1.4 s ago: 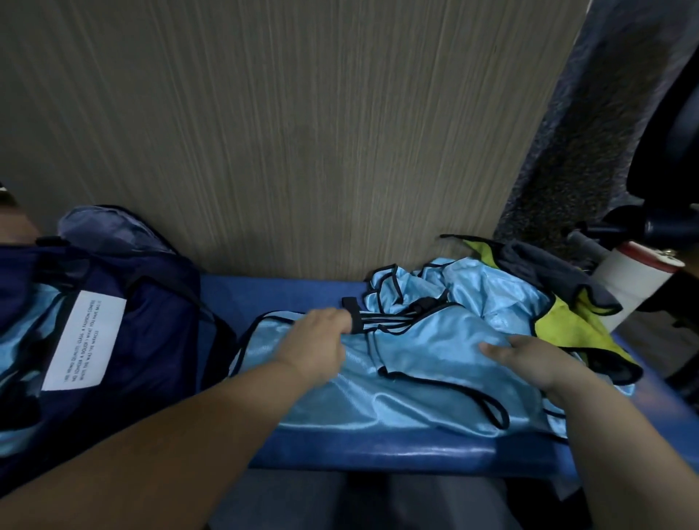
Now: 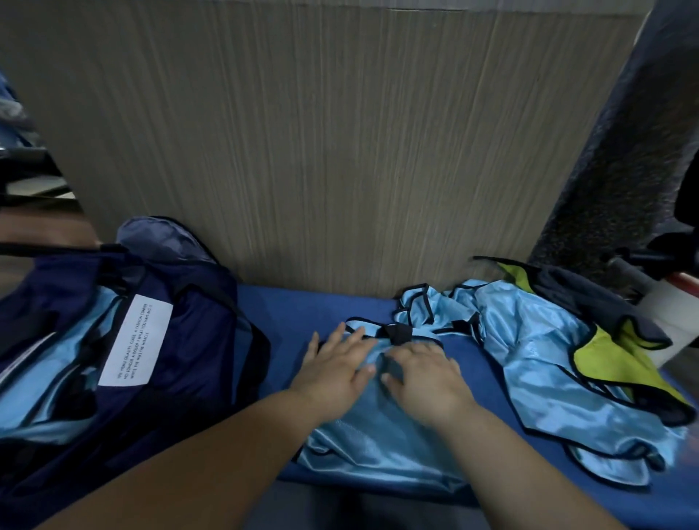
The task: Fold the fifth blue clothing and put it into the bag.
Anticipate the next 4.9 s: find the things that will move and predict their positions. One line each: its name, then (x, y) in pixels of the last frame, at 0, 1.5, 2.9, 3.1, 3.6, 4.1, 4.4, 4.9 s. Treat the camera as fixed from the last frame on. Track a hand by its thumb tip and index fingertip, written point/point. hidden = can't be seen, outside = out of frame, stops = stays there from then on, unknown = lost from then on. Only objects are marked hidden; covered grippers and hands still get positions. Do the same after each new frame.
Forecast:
light blue sports vest with black trim: (382, 410) (383, 370) (385, 391) (383, 389) (372, 393) (369, 391) (370, 391) (389, 398)
left hand: (372, 361)/(373, 332) (342, 313)/(346, 305) (365, 363)/(392, 352) (362, 364)/(365, 358) (345, 346)/(356, 349) (320, 357)/(334, 354) (316, 350)/(321, 351) (390, 377)/(400, 362)
right hand: (382, 371)/(382, 350) (445, 338)/(431, 317) (429, 400)/(401, 394) (409, 376)/(411, 387) (401, 391)/(388, 358) (411, 396)/(398, 359) (412, 397)/(390, 363) (416, 398)/(408, 399)

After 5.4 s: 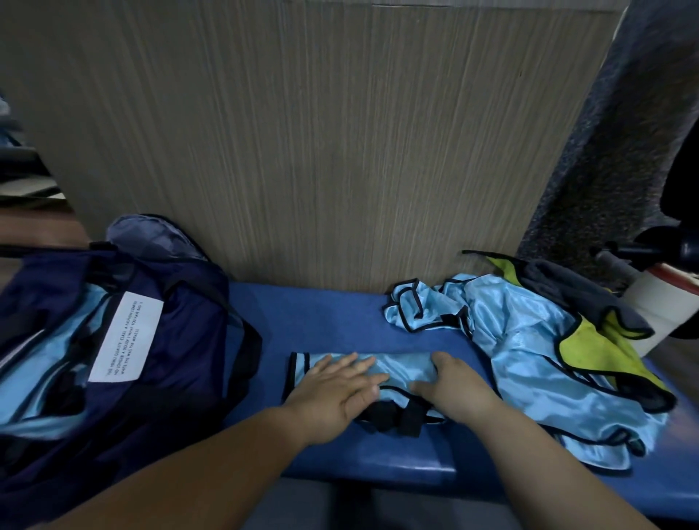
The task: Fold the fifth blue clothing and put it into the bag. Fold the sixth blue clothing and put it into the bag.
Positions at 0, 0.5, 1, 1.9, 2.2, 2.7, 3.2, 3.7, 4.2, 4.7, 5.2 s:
light blue sports vest with black trim: (374, 385) (377, 367) (327, 345) (164, 299) (88, 301) (59, 344) (27, 341) (73, 333) (98, 346) stops
navy duffel bag: (115, 355) (115, 355) (115, 355) (91, 376) (102, 387) (107, 391) (126, 385) (152, 384) (168, 387) (180, 384) (173, 381)
left hand: (379, 389)/(388, 371) (366, 344)/(355, 349) (313, 318)/(306, 320) (46, 333)/(35, 318) (42, 327)/(41, 321) outside/(1, 318) outside (42, 319)/(61, 297) (92, 321)/(107, 295) (91, 322)/(102, 293) (99, 311)/(119, 280)
right hand: (405, 380)/(424, 366) (403, 335)/(413, 318) (344, 326)/(343, 312) (170, 269)/(171, 250) (106, 260)/(113, 240) (84, 299)/(103, 285) (34, 306)/(70, 254) (40, 356)/(97, 297) (114, 347)/(162, 326) (172, 313)/(175, 302) (140, 354)/(166, 314)

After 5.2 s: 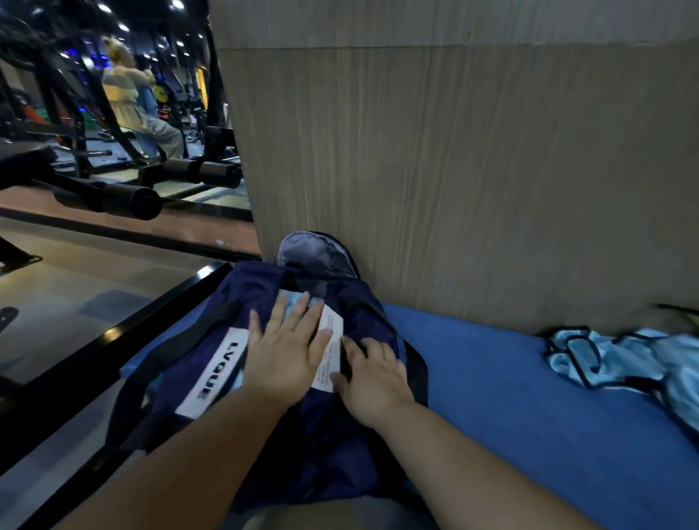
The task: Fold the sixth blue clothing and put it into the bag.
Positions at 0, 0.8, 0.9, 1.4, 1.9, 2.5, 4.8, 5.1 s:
light blue sports vest with black trim: (679, 361) (679, 361) (679, 361) (679, 361) outside (649, 400) hidden (475, 366)
light blue sports vest with black trim: (601, 358) (601, 358) (601, 358) (601, 358) (594, 369) (572, 391) outside outside
navy duffel bag: (300, 382) (288, 338) stops
left hand: (329, 328)/(321, 297) (640, 482)/(611, 434) (649, 482)/(621, 433) (646, 405)/(632, 348) (630, 397)/(612, 403) (569, 408)/(552, 408) unknown
right hand: (334, 367)/(347, 331) (690, 465)/outside outside outside outside outside outside outside

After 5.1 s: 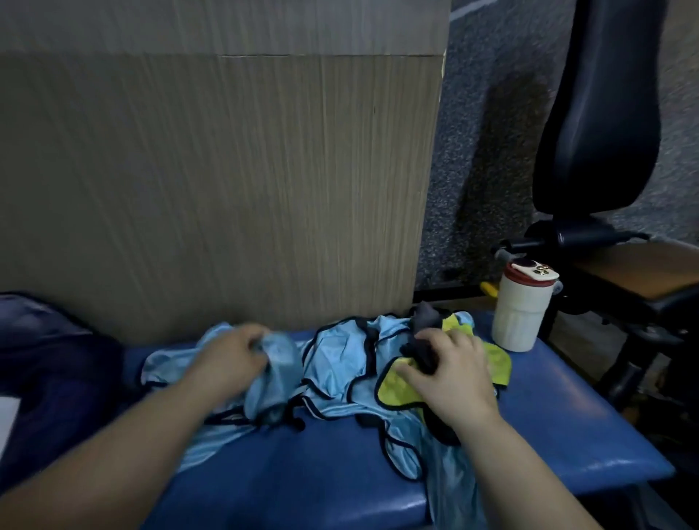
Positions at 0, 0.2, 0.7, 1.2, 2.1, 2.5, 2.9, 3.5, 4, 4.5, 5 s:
light blue sports vest with black trim: (246, 382) (229, 386) (232, 392) (264, 401) (309, 402) (319, 394) (325, 399) (333, 396) (351, 397) (309, 374) (318, 390)
lime green and gray towel: (448, 358) (466, 361) stops
left hand: (269, 354)/(279, 347) (283, 424)/(285, 398) (270, 433)/(262, 379) (308, 450)/(308, 403) (265, 435)/(248, 389) (275, 424)/(262, 376) (251, 420)/(249, 405) (281, 405)/(289, 377) (301, 372)/(294, 390) (211, 292)/(221, 299) (234, 339)/(210, 310)
right hand: (393, 362)/(415, 336) (359, 429)/(364, 369) (412, 376)/(412, 354) (337, 422)/(329, 395) (343, 432)/(349, 388) (355, 417)/(364, 403) (418, 335)/(419, 352) (434, 344)/(448, 347) (456, 352)/(458, 364) (475, 332)/(474, 329) (446, 369)/(456, 380)

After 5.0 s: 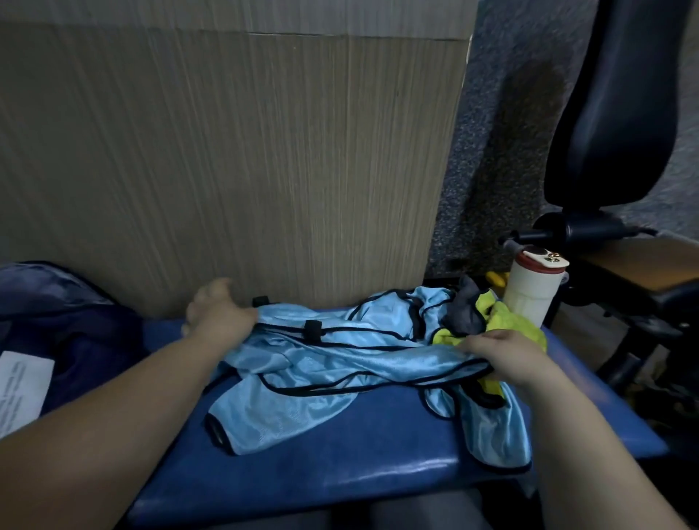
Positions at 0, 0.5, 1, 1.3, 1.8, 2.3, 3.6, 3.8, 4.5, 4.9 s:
light blue sports vest with black trim: (333, 363) (333, 366) (305, 353) (298, 351) (314, 355) (340, 361) (273, 300) (242, 299) (262, 352) (278, 397)
left hand: (254, 313)/(230, 285) (275, 409)/(279, 366) (364, 373)/(359, 348) (372, 355)/(364, 329) (368, 360)/(380, 327) (346, 354)/(349, 334) (181, 83)/(187, 102) outside unknown
right hand: (456, 348)/(465, 359) (469, 349)/(479, 331) (397, 343)/(407, 331) (376, 350)/(375, 332) (388, 357)/(382, 327) (400, 342)/(389, 344) (444, 92)/(428, 113) outside unknown

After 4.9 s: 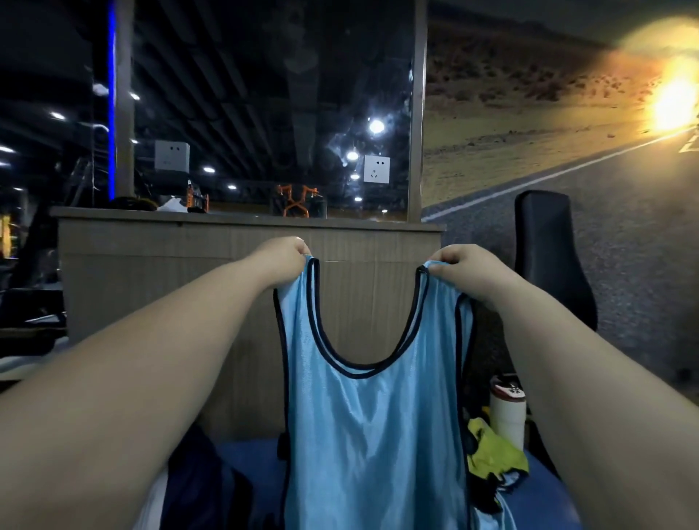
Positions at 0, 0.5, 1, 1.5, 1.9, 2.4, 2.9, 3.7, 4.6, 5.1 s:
light blue sports vest with black trim: (371, 443) (366, 451) (367, 456) (361, 455) (361, 447) (358, 434) (370, 439) (397, 424) (423, 422) (395, 412)
left hand: (300, 253)/(309, 264) (330, 278)/(314, 283) (333, 280)/(310, 290) (340, 282)/(329, 295) (359, 277)/(348, 289) (346, 283)/(349, 282) (363, 291)/(339, 287) (357, 445)/(362, 418) (407, 441)/(392, 397) (354, 402)/(352, 381)
right hand: (426, 264)/(426, 272) (411, 281)/(427, 292) (408, 305)/(412, 301) (391, 295)/(395, 302) (374, 277)/(373, 276) (355, 289)/(352, 264) (368, 270)/(369, 270) (413, 247)/(410, 248) (402, 238)/(401, 236) (464, 237)/(464, 239)

